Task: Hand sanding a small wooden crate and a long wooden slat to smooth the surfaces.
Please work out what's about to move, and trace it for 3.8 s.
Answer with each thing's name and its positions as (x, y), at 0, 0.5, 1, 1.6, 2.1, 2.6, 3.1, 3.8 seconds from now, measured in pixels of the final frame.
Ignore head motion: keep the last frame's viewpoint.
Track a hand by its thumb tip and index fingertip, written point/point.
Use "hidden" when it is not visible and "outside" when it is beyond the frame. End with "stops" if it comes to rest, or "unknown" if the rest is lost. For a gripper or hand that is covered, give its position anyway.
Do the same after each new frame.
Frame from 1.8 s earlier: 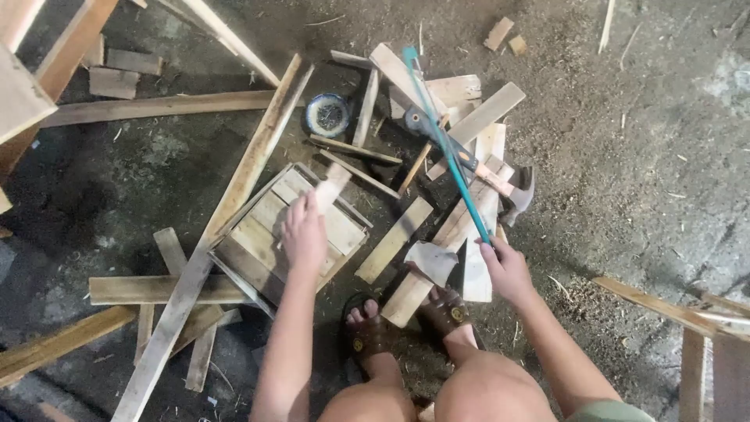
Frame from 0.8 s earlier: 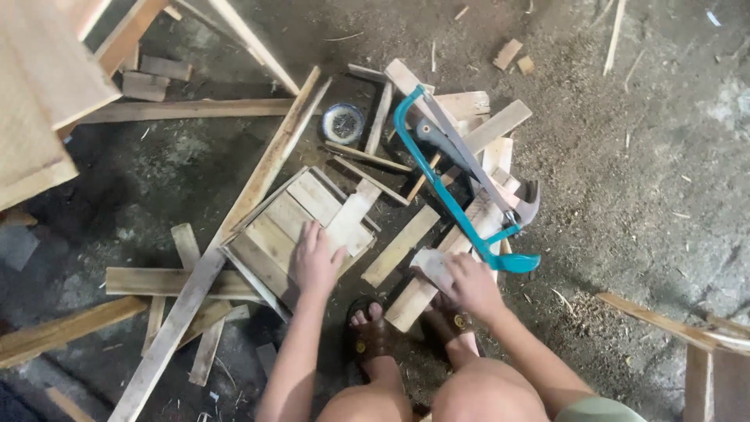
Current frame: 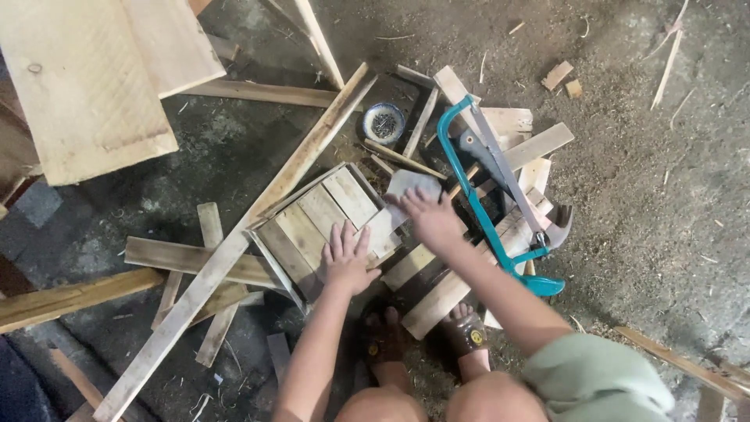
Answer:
gray sandpaper piece: (414, 190) (398, 199) (400, 196) (360, 238) (383, 209) (390, 206) (404, 194) (391, 191)
short pale wooden slat: (377, 230) (375, 233) (376, 231) (370, 220) (363, 237) stops
left hand: (380, 269)/(365, 227) (378, 268)/(362, 225) (376, 264)/(361, 225) (361, 260)/(333, 227) (358, 263)/(333, 229) (359, 263)/(333, 231) (366, 271)/(345, 253) (358, 270)/(351, 266)
right hand: (419, 219)/(401, 196) (410, 229)/(392, 204) (411, 218)/(394, 203) (376, 251)/(356, 239) (387, 233)/(369, 220) (392, 228)/(381, 214) (415, 228)/(395, 204) (404, 220)/(383, 202)

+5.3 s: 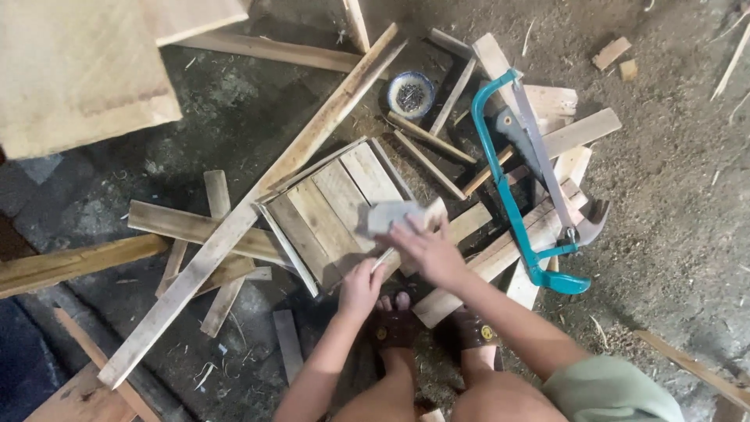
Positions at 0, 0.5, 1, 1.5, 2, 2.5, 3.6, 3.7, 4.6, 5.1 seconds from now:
gray sandpaper piece: (395, 220) (379, 232) (395, 211) (407, 202) (424, 199) (414, 203) (518, 171) (523, 179) (513, 205) (517, 196)
short pale wooden slat: (402, 244) (396, 226) (396, 228) (390, 234) (391, 237) (389, 240) (371, 211) (373, 214) (347, 238) (347, 238)
short dark weathered slat: (287, 342) (287, 342) (287, 342) (287, 342) (287, 342) (287, 342) (287, 342) (287, 342) (287, 342) (302, 314)
left hand: (385, 267)/(377, 266) (377, 259)/(364, 262) (378, 261)/(365, 264) (379, 262)/(367, 263) (368, 256)/(368, 256) (360, 257)/(362, 252) (337, 254)/(337, 238) (340, 263)/(345, 242) (288, 302)/(275, 286) (319, 336)/(300, 337)
right hand: (415, 251)/(390, 231) (396, 253)/(377, 238) (417, 235)/(391, 220) (416, 231)/(395, 214) (432, 234)/(415, 208) (424, 233)/(404, 214) (507, 211)/(509, 182) (512, 219)/(509, 189) (511, 243)/(507, 208) unknown

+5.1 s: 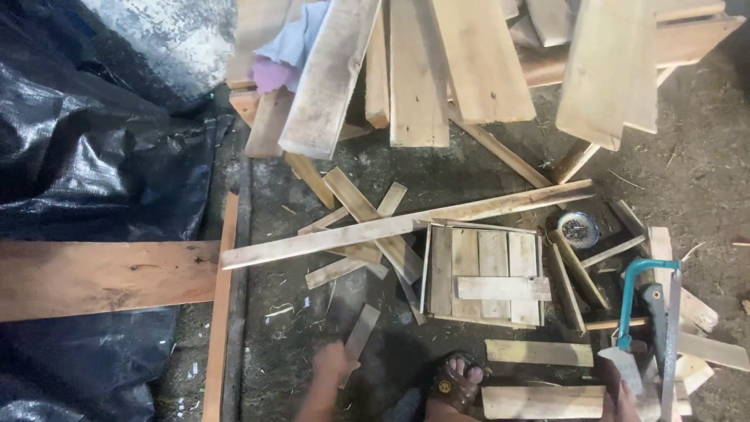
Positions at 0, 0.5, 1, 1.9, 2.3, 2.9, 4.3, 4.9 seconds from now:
gray sandpaper piece: (615, 370) (611, 371) (603, 371) (524, 293) (534, 289) (496, 301) (577, 288) (529, 298)
short dark weathered slat: (359, 338) (360, 321) (437, 301) (484, 313) (491, 313) (498, 310) (517, 306) (495, 313)
left hand: (355, 367)/(339, 356) (343, 332)/(339, 334) (402, 305)/(408, 305) (446, 327)/(447, 319) (449, 331)/(456, 324) (449, 333)/(456, 326) (463, 340)/(472, 326) (451, 335)/(445, 313)

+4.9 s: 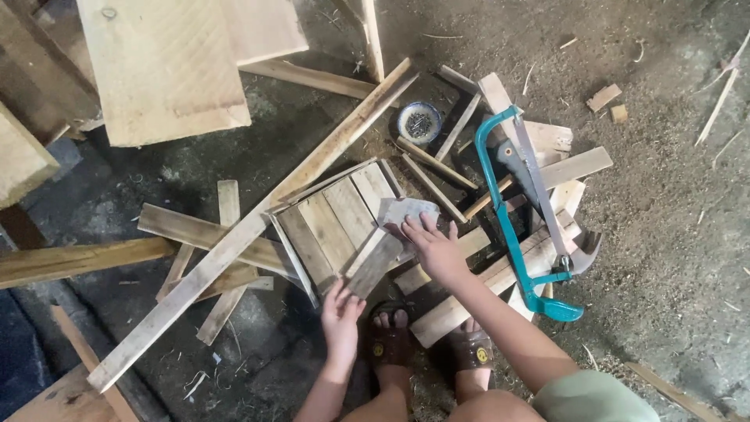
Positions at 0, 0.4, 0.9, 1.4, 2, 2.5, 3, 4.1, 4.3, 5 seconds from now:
gray sandpaper piece: (408, 216) (373, 276) (392, 233) (439, 182) (465, 197) (484, 209) (475, 208) (511, 230) (513, 233) (532, 218)
short dark weathered slat: (377, 260) (390, 248) (419, 214) (398, 232) (405, 228) (385, 242) (300, 249) (285, 263) stops
long wooden slat: (253, 224) (253, 224) (253, 224) (253, 224) (253, 224) (253, 224) (253, 224) (256, 226) (251, 242) (263, 232)
left hand: (355, 301)/(342, 280) (355, 307)/(350, 293) (385, 275)/(361, 250) (391, 262)/(370, 243) (385, 260)/(368, 238) (362, 286)/(341, 263) (266, 302)/(260, 293) (238, 249)/(218, 230) (253, 255)/(235, 242) (256, 250)/(249, 230)
right hand: (408, 248)/(404, 226) (386, 295)/(370, 281) (407, 260)/(395, 247) (445, 218)/(434, 192) (467, 228)/(464, 207) (484, 243)/(485, 221) (479, 242)/(479, 226) (516, 257)/(514, 240) (518, 265)/(515, 244) (532, 252)/(532, 228)

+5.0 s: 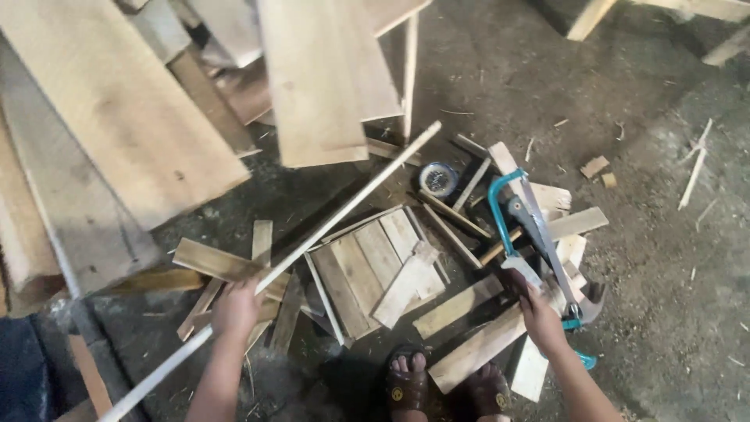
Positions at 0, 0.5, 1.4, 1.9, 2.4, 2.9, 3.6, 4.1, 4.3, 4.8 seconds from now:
gray sandpaper piece: (521, 272) (537, 262) (543, 208) (473, 276) (484, 280) (581, 243) (571, 245) (548, 247) (562, 245) (550, 248)
long wooden slat: (270, 278) (373, 246) (391, 300) (394, 310) (393, 313) (396, 315) (395, 316) (401, 314) (403, 316) (393, 323)
left hand: (261, 295)/(256, 276) (313, 325)/(302, 309) (320, 354)/(318, 331) (308, 354)/(318, 328) (309, 355)/(318, 328) (309, 357)/(319, 331) (311, 360)/(326, 328) (335, 364)/(324, 325) (336, 365)/(326, 326) (338, 370)/(322, 333)
right hand: (523, 305)/(522, 282) (533, 294)/(535, 271) (520, 230)/(516, 202) (480, 307)/(456, 283) (477, 304)/(464, 288) (568, 265)/(565, 246) (562, 270)/(557, 248) (546, 272)/(531, 256) (552, 272)/(548, 250) (539, 267)/(532, 246)

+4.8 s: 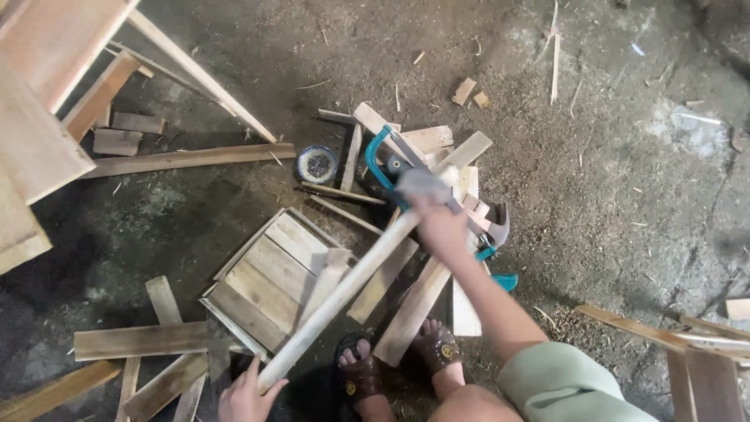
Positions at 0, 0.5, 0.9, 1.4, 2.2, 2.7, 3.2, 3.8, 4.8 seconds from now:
gray sandpaper piece: (423, 189) (445, 184) (445, 184) (441, 179) (424, 215) (453, 196) (437, 187) (437, 195) (364, 232)
long wooden slat: (319, 316) (325, 328) (310, 324) (279, 325) (283, 332) (284, 330) (280, 330) (280, 338) (288, 338)
left hand: (284, 384)/(254, 357) (283, 382)/(270, 371) (253, 386)/(242, 375) (252, 355)/(240, 347) (253, 364)/(244, 334) (252, 362)/(245, 335) (251, 360)/(242, 334) (257, 358)/(247, 339) (281, 366)/(258, 354)
right hand: (418, 212)/(408, 192) (443, 216)/(435, 195) (439, 211)/(437, 192) (435, 210)/(432, 186) (414, 239)/(404, 226) (445, 228)/(437, 210) (435, 219)/(424, 204) (439, 230)/(429, 209) (384, 258)/(363, 240)

